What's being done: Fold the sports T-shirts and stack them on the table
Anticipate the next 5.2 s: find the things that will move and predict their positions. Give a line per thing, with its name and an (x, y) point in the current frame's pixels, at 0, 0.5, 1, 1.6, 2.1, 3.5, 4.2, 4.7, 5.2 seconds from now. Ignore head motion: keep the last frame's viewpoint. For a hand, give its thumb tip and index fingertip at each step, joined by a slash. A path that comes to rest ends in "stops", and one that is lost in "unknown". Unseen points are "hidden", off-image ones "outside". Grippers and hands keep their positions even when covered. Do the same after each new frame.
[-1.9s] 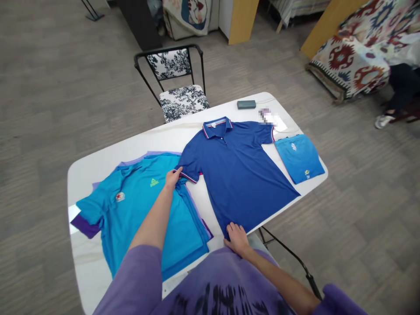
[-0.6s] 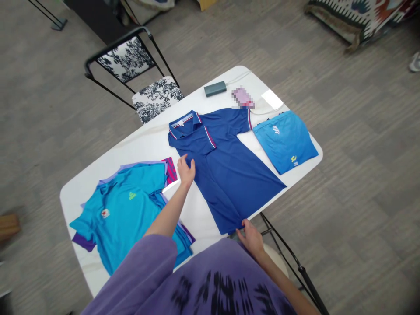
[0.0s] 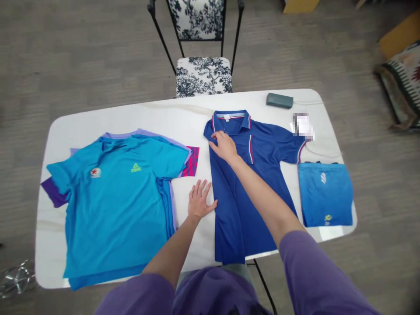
navy polo shirt with striped trim: (248, 187) (240, 179) (242, 176) (241, 178) (242, 178) (244, 175) (252, 203) (264, 207) (261, 209)
left hand: (216, 200)/(212, 182) (213, 198)/(208, 180) (213, 198)/(208, 180) (214, 198)/(209, 181) (214, 198)/(209, 181) (214, 199)/(209, 182) (215, 240)/(211, 228) (232, 282)/(229, 288) (242, 286)/(241, 276)
right hand: (211, 143)/(214, 139) (207, 123)/(211, 125) (207, 121)/(211, 118) (246, 136)/(249, 136) (253, 141)/(259, 138) (245, 175)/(247, 172) (246, 288)/(252, 290) (268, 307)/(280, 303) (288, 243)/(291, 245)

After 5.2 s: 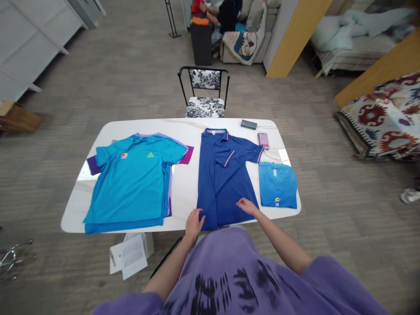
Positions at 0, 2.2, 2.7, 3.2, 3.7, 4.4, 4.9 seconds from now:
navy polo shirt with striped trim: (223, 175) (217, 172) (222, 168) (222, 165) (222, 164) (218, 169) (215, 171)
right hand: (238, 199)/(240, 201) (227, 217)/(227, 213) (235, 209)/(233, 208) (235, 212)/(234, 208) (241, 209)/(243, 205) (225, 216)/(224, 214) (220, 221)/(220, 220)

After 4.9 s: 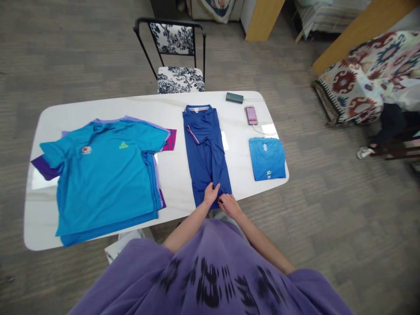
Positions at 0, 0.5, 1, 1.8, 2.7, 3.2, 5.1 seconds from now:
navy polo shirt with striped trim: (206, 154) (207, 157) (207, 155) (204, 166) (204, 147) (204, 143) (269, 149)
left hand: (218, 184)/(217, 188) (204, 198)/(199, 200) (201, 210)/(202, 204) (186, 217)/(189, 216) (194, 127)/(188, 128) (197, 131)/(192, 129) unknown
right hand: (219, 203)/(219, 202) (231, 198)/(233, 197) (232, 207)/(227, 197) (239, 210)/(234, 207) (214, 128)/(217, 127) (220, 131)/(219, 133) (240, 164)/(239, 160)

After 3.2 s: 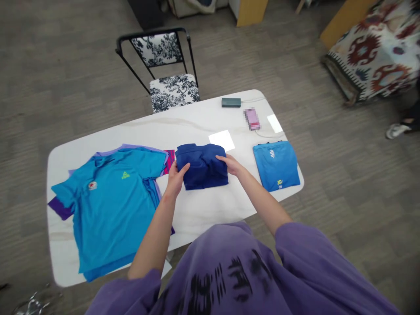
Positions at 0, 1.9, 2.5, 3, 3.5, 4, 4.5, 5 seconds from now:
navy polo shirt with striped trim: (203, 165) (276, 158) stops
turquoise T-shirt with green logo: (113, 206) (113, 206) (113, 206) (111, 207) (118, 206) (197, 180) (212, 177) (211, 168)
right hand: (216, 157)/(215, 156) (244, 184)/(243, 178) (153, 176)/(158, 171) (149, 161)/(152, 159) (157, 148)/(160, 147) (232, 130)/(232, 128) (219, 139)/(215, 134) (209, 134)/(210, 123)

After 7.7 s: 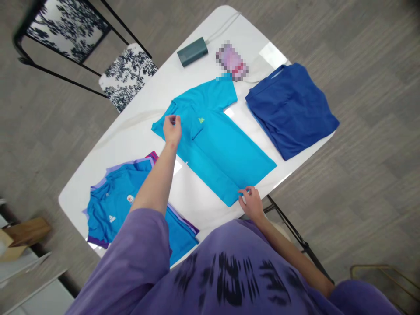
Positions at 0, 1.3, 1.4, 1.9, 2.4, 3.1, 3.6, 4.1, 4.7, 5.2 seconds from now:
turquoise T-shirt with green logo: (217, 144) (210, 145) (208, 145) (207, 146) (212, 146) (217, 143) (207, 148) (202, 153) stops
left hand: (179, 118)/(176, 118) (191, 163)/(179, 152) (191, 163)/(179, 153) (193, 165)/(181, 153) (185, 155)/(173, 151) (233, 82)/(230, 80) (174, 104)/(174, 108) (164, 134)/(158, 134) (177, 101)/(177, 106) (180, 99)/(176, 104)
right hand: (241, 197)/(238, 192) (179, 104)/(183, 103) (170, 108)/(173, 105) (150, 133)/(146, 125) (265, 165)/(264, 157) (267, 165)/(266, 162) (257, 179)/(252, 177) (249, 189)/(247, 186) (245, 191)/(241, 189) (244, 191)/(240, 188)

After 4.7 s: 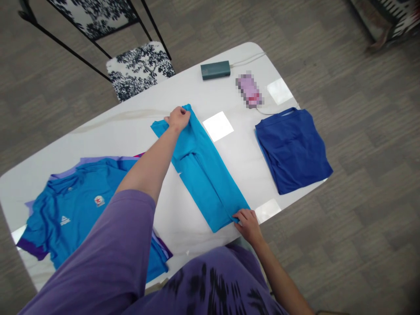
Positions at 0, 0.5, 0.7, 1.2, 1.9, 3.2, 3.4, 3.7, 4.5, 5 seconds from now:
turquoise T-shirt with green logo: (203, 169) (202, 169) (201, 168) (201, 169) (199, 168) (204, 173) (204, 173) (205, 178) (200, 192) (202, 175)
left hand: (189, 111)/(187, 115) (193, 110)/(186, 113) (187, 111)/(181, 113) (165, 134)/(163, 134) (192, 105)/(190, 106) (204, 217)/(197, 209) (218, 245)/(215, 247) (217, 258)/(213, 262) (159, 244)/(166, 237) (176, 163)/(167, 165)
right hand: (237, 221)/(233, 218) (236, 220)/(232, 216) (234, 220)/(231, 216) (229, 197)/(229, 193) (228, 196)/(229, 191) (233, 203)/(233, 196) (248, 213)/(248, 206) (250, 233)/(252, 231) (225, 217)/(220, 209) (202, 152)/(207, 147)

